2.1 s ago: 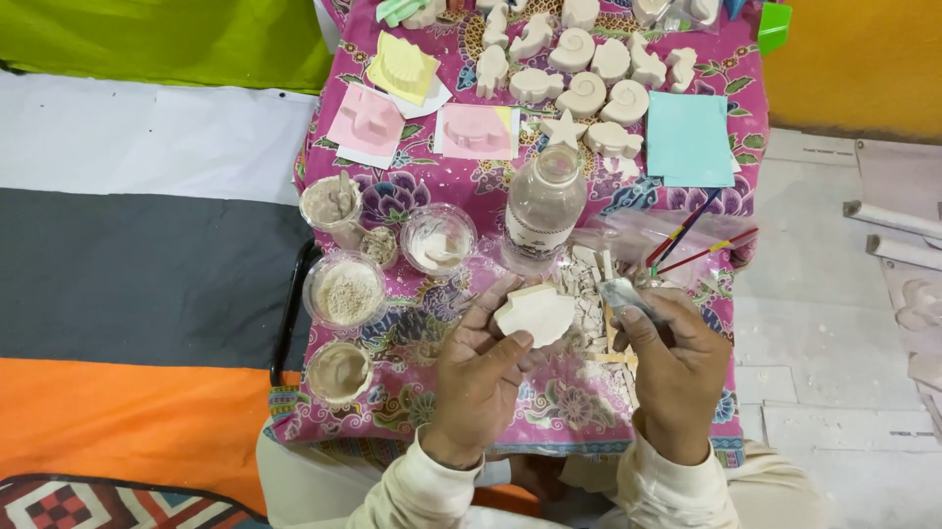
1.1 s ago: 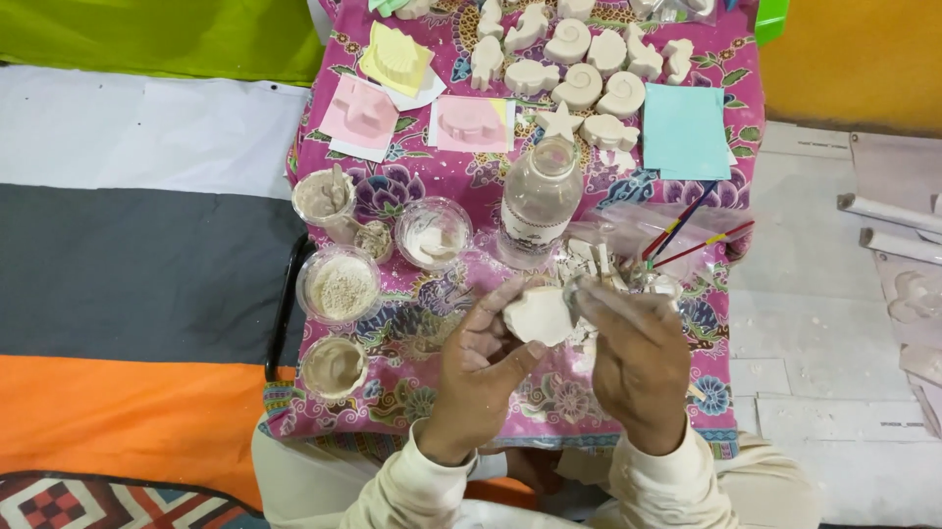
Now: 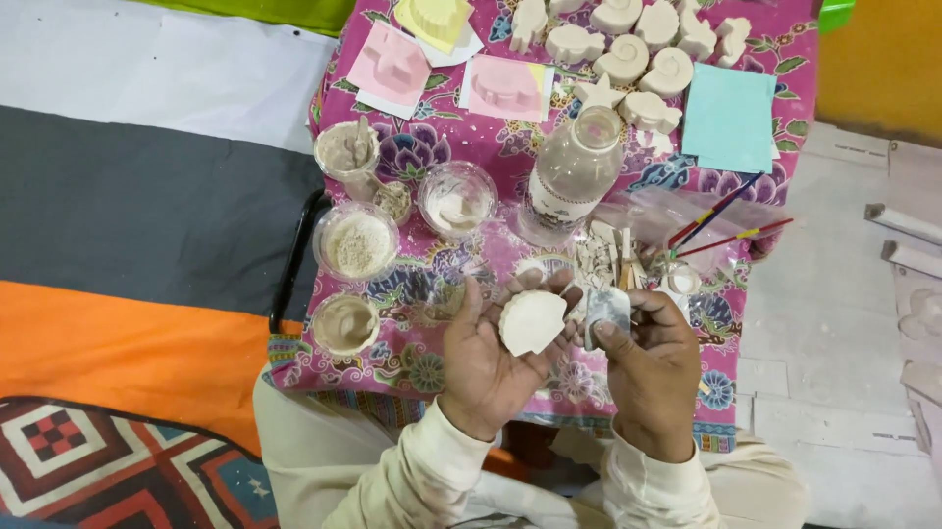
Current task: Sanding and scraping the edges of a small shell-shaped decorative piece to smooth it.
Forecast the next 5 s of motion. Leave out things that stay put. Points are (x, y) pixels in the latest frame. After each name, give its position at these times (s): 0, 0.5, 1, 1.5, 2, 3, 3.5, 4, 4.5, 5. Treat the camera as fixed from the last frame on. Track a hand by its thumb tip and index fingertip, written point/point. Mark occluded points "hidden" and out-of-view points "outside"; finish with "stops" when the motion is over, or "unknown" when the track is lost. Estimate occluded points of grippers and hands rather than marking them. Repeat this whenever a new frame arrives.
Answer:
white plaster scallop shell: (533, 322) (524, 322) (521, 317) (520, 304) (525, 312) (542, 306) (497, 305) (516, 297) (549, 259) (569, 266)
folded grey sandpaper: (606, 313) (553, 316) (535, 317) (602, 320) (594, 314) (611, 331) (620, 344) (595, 348) (623, 300) (619, 287)
left hand: (467, 278)/(534, 275) (478, 277)/(537, 273) (495, 277)/(533, 269) (499, 292)/(512, 255) (509, 293)/(511, 283) (555, 349)/(517, 261) (447, 283)/(514, 257) (463, 265)/(538, 256) (501, 211)/(581, 221) (527, 216)/(590, 233)
right hand: (604, 332)/(624, 297) (559, 330)/(556, 305) (555, 332)/(535, 311) (598, 334)/(592, 299) (618, 318)/(599, 293) (628, 330)/(633, 287) (628, 340)/(608, 296) (611, 336)/(600, 312) (606, 315)/(617, 286) (604, 296)/(615, 278)

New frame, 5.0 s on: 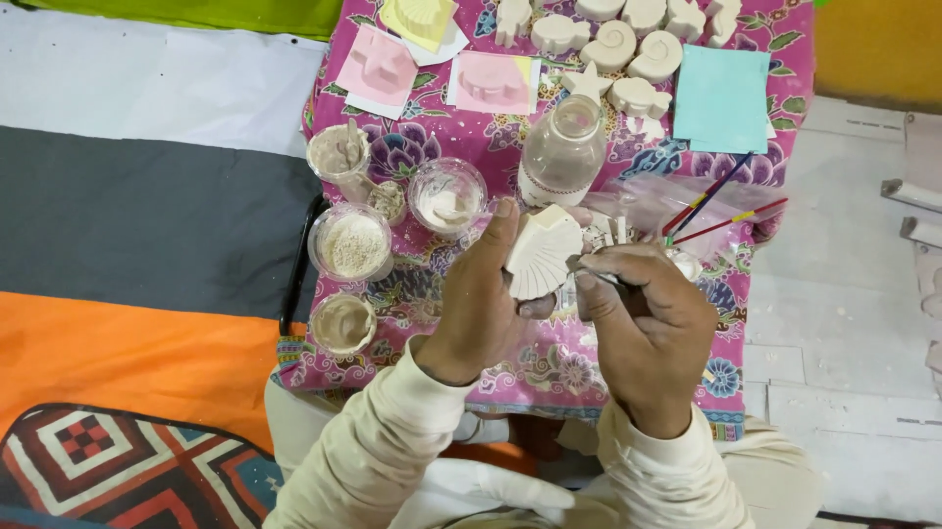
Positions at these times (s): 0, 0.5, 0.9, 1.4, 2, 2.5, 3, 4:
white plaster scallop shell: (543, 253) (556, 262) (555, 264) (558, 266) (560, 269) (557, 271) (555, 265) (554, 276)
folded grey sandpaper: (593, 272) (602, 289) (611, 302) (605, 303) (604, 308) (601, 305) (599, 349) (620, 312)
left hand: (498, 204)/(563, 219) (515, 225)/(582, 237) (520, 241)/(552, 239) (528, 238)/(560, 263) (538, 258)/(553, 226) (520, 235)/(551, 240) (513, 229)/(532, 290) (524, 252)/(582, 232)
right hand: (580, 282)/(589, 263) (582, 294)/(646, 236) (590, 293)/(662, 246) (585, 293)/(662, 254) (583, 294)/(652, 258) (587, 293)/(652, 257) (583, 359)/(592, 246) (597, 307)/(655, 255)

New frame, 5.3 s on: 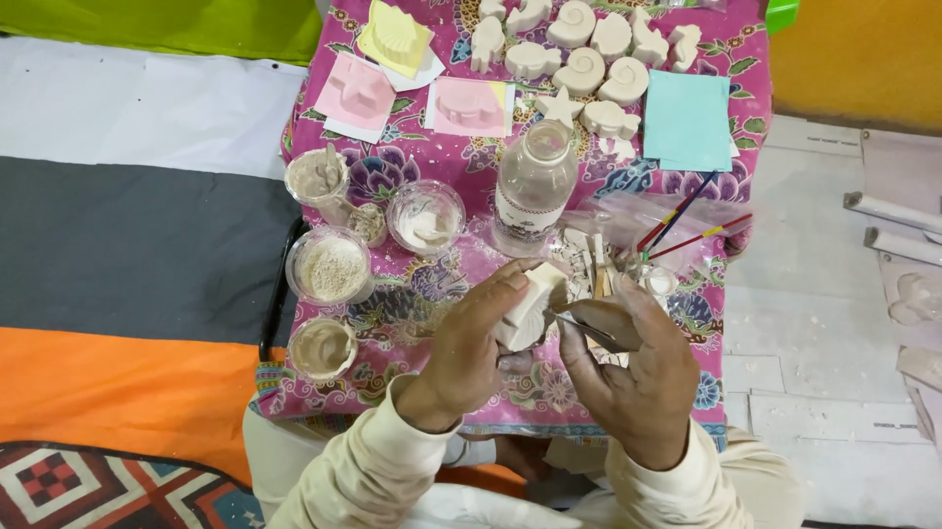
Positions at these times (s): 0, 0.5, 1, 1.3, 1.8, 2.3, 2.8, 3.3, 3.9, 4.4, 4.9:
folded grey sandpaper: (587, 329) (582, 330) (580, 327) (610, 310) (610, 323) (597, 325) (591, 325) (588, 326) (618, 331) (610, 337) (597, 342)
left hand: (535, 340)/(531, 286) (533, 341)/(528, 282) (505, 285)/(548, 283) (498, 279)/(556, 282) (497, 285)/(547, 285) (503, 290)/(540, 293) (508, 283)/(547, 291) (507, 284)/(545, 292) (500, 295)/(551, 253) (496, 283)/(545, 245) (510, 289)/(540, 269)
right hand: (569, 327)/(614, 284) (564, 329)/(617, 277) (559, 320)/(623, 274) (600, 315)/(667, 273) (585, 326)/(642, 272) (572, 332)/(627, 275) (566, 330)/(621, 273) (560, 322)/(630, 276) (591, 328)/(612, 317) (581, 331)/(599, 316) (568, 340)/(570, 316)

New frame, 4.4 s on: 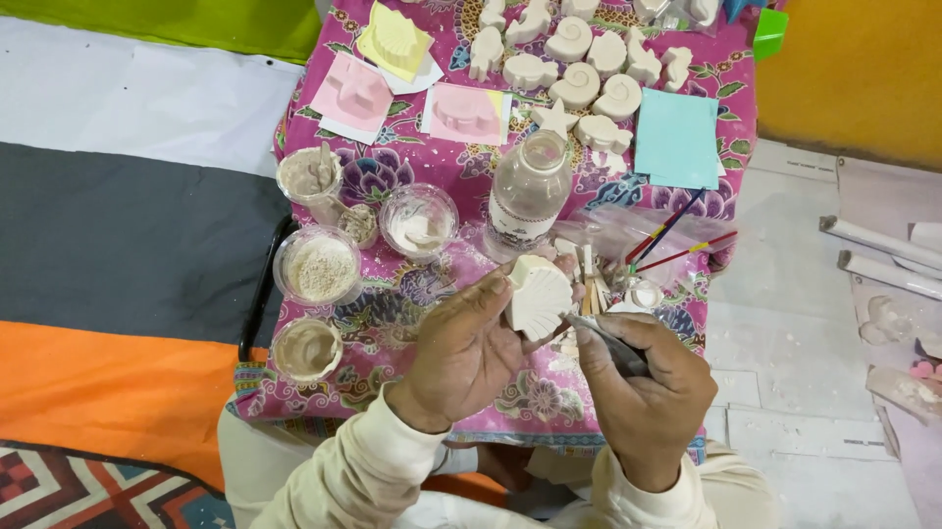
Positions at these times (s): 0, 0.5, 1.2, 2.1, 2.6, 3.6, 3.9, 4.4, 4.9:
folded grey sandpaper: (609, 342) (597, 346) (588, 346) (622, 325) (603, 342) (574, 334) (639, 317) (640, 313) (605, 315)
left hand: (501, 286)/(549, 251) (514, 292)/(539, 275) (525, 292)/(547, 307) (499, 273)/(547, 245) (507, 279)/(539, 245) (511, 286)/(542, 263) (497, 279)/(545, 241) (499, 307)/(530, 242) (510, 329)/(528, 280)
right hand: (581, 336)/(599, 321) (569, 344)/(572, 320) (559, 348)/(562, 327) (598, 324)/(622, 297) (574, 336)/(588, 322) (560, 338)/(573, 326) (644, 317)/(667, 297) (637, 313)/(656, 299) (603, 326)/(621, 307)

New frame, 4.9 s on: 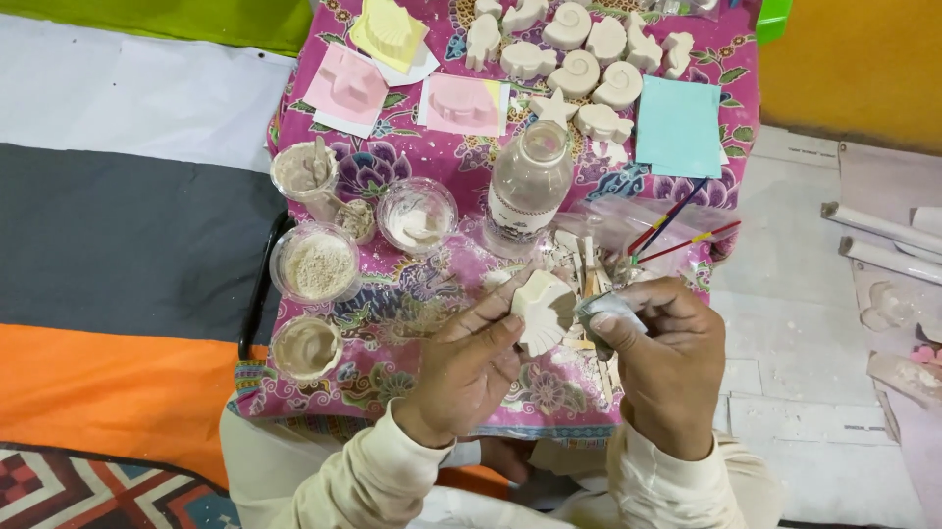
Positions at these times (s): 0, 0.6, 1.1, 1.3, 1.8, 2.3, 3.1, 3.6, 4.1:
white plaster scallop shell: (540, 310) (544, 316) (553, 321) (554, 321) (530, 305) stops
folded grey sandpaper: (608, 312) (578, 322) (575, 324) (580, 324) (678, 294) (645, 328) (556, 329) (557, 323) (552, 321)
left hand: (510, 327)/(529, 276) (530, 339)/(548, 285) (542, 349)/(559, 291) (545, 352)/(562, 291) (495, 304)/(528, 251) (519, 318)/(509, 264) (510, 319)/(521, 285) (522, 322)/(545, 284) (518, 324)/(530, 278)
right hand: (605, 322)/(625, 303) (572, 321)/(584, 313) (582, 330)/(595, 333) (581, 329)/(597, 333) (700, 286)/(715, 286) (635, 340)/(642, 314) (557, 331)/(556, 330) (551, 329)/(556, 325) (543, 328)/(544, 329)

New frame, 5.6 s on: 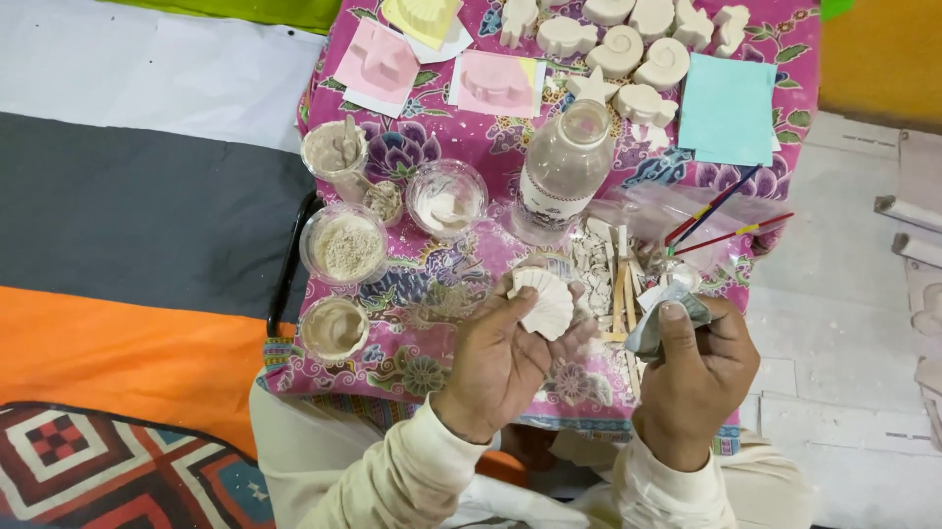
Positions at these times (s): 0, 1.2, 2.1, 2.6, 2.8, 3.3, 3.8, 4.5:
white plaster scallop shell: (543, 301) (577, 311) (579, 317) (578, 319) (578, 318) (576, 321) stops
folded grey sandpaper: (662, 319) (635, 339) (617, 325) (622, 339) (620, 342) (630, 332) (636, 319) (697, 302)
left hand: (527, 296)/(548, 280) (592, 364)/(567, 292) (589, 365)/(573, 284) (590, 372)/(583, 292) (588, 370)/(577, 291) (591, 372)/(577, 290) (589, 370)/(575, 289) (580, 377)/(565, 295)
right hand: (676, 309)/(678, 308) (634, 337)/(637, 331) (608, 326)/(617, 332) (601, 343)/(612, 342) (597, 349)/(602, 345) (602, 329)/(610, 330) (611, 319)/(617, 315) (680, 297)/(700, 281)

